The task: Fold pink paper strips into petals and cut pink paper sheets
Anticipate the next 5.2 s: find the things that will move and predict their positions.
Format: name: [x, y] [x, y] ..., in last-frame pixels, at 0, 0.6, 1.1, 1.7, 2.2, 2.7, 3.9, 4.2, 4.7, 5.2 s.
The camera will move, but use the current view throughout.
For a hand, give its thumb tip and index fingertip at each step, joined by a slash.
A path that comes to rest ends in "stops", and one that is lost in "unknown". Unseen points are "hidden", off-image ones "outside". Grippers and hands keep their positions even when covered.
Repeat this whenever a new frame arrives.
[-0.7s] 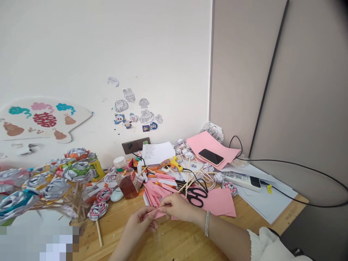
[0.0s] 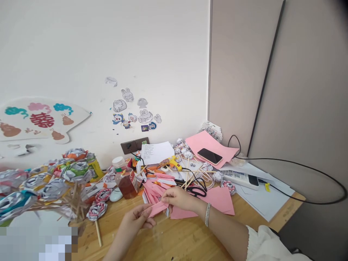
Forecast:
narrow folded pink paper strip: [158, 209] [156, 210] [155, 210] [155, 210] [157, 211] [155, 209] [153, 210] [154, 213] [152, 215] [149, 213]
left hand: [156, 208]/[157, 210] [155, 208]/[155, 208] [150, 207]/[153, 202] [150, 206]/[150, 200] [155, 209]/[155, 209] [152, 210]/[152, 210] [151, 204]/[152, 217] [153, 206]/[153, 220] [155, 207]/[152, 225] [155, 209]/[147, 231]
right hand: [162, 201]/[162, 206] [162, 203]/[162, 208] [162, 202]/[160, 206] [162, 202]/[158, 201] [163, 211]/[156, 207] [158, 209]/[154, 208] [157, 220]/[158, 222] [156, 223]/[155, 226] [154, 224]/[157, 235] [153, 220]/[160, 232]

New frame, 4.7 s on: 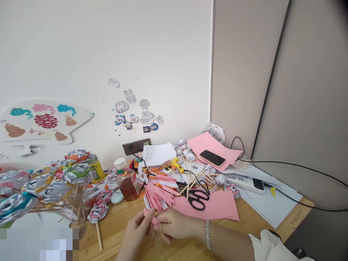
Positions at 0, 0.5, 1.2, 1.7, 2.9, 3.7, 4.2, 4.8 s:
narrow folded pink paper strip: [153, 219] [151, 217] [144, 219] [145, 218] [143, 220] [149, 203] [163, 194] hidden
left hand: [157, 210]/[153, 229] [157, 212]/[148, 235] [152, 209]/[149, 234] [141, 207]/[147, 230] [134, 204]/[141, 220] [142, 204]/[150, 222] [153, 218]/[155, 221] [149, 211]/[150, 201]
right hand: [155, 228]/[159, 239] [154, 224]/[161, 236] [156, 220]/[160, 231] [155, 222]/[160, 233] [154, 223]/[159, 235] [160, 206]/[162, 217] [171, 195]/[170, 196] [172, 196]/[171, 198]

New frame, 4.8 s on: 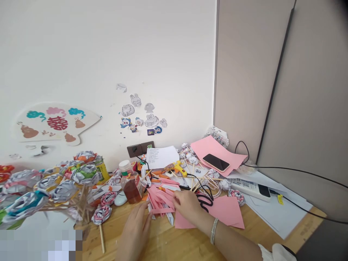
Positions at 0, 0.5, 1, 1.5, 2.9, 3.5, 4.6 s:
left hand: [152, 214]/[153, 204] [155, 221]/[159, 212] [154, 216]/[156, 199] [148, 217]/[148, 204] [164, 228]/[162, 204] [164, 221]/[151, 199] [159, 217]/[147, 199]
right hand: [175, 200]/[174, 202] [176, 204]/[170, 202] [173, 203]/[172, 206] [177, 205]/[174, 203] [165, 215]/[159, 200] [159, 215]/[161, 190] [153, 202]/[157, 198]

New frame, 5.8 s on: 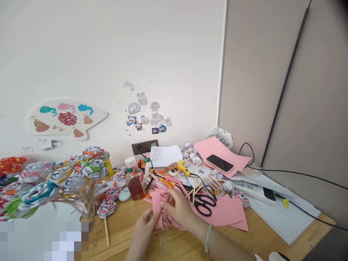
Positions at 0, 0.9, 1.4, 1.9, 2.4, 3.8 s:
wide creased pink paper strip: [158, 209] [166, 214] [167, 214] [167, 216] [167, 218] [166, 211]
left hand: [163, 210]/[165, 214] [170, 213]/[172, 225] unknown
right hand: [164, 204]/[163, 197] [169, 201]/[167, 203] stops

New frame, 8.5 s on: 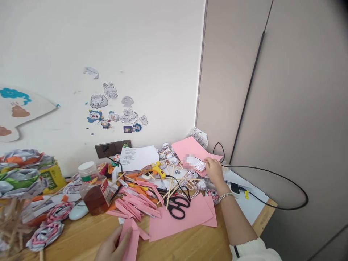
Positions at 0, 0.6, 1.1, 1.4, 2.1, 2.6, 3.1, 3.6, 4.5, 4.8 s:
wide creased pink paper strip: [130, 241] [130, 243] [130, 244] [130, 246] [133, 249] [134, 247] [134, 247] [138, 247] [137, 252] [136, 254]
left hand: [133, 229]/[130, 241] [133, 229]/[132, 237] [132, 228]/[133, 233] [132, 227]/[131, 238] [128, 226]/[132, 230] [130, 226]/[134, 227] [123, 223]/[132, 231] [129, 227]/[133, 233] [133, 230]/[134, 238] [135, 232]/[132, 242]
right hand: [208, 163]/[204, 161] [217, 169]/[212, 167] [176, 173]/[171, 173] [135, 220]/[131, 219] [133, 225]/[132, 229] [128, 226]/[130, 226] [132, 225]/[130, 226] [132, 227]/[129, 230] [132, 226]/[132, 228] [133, 228]/[133, 231]

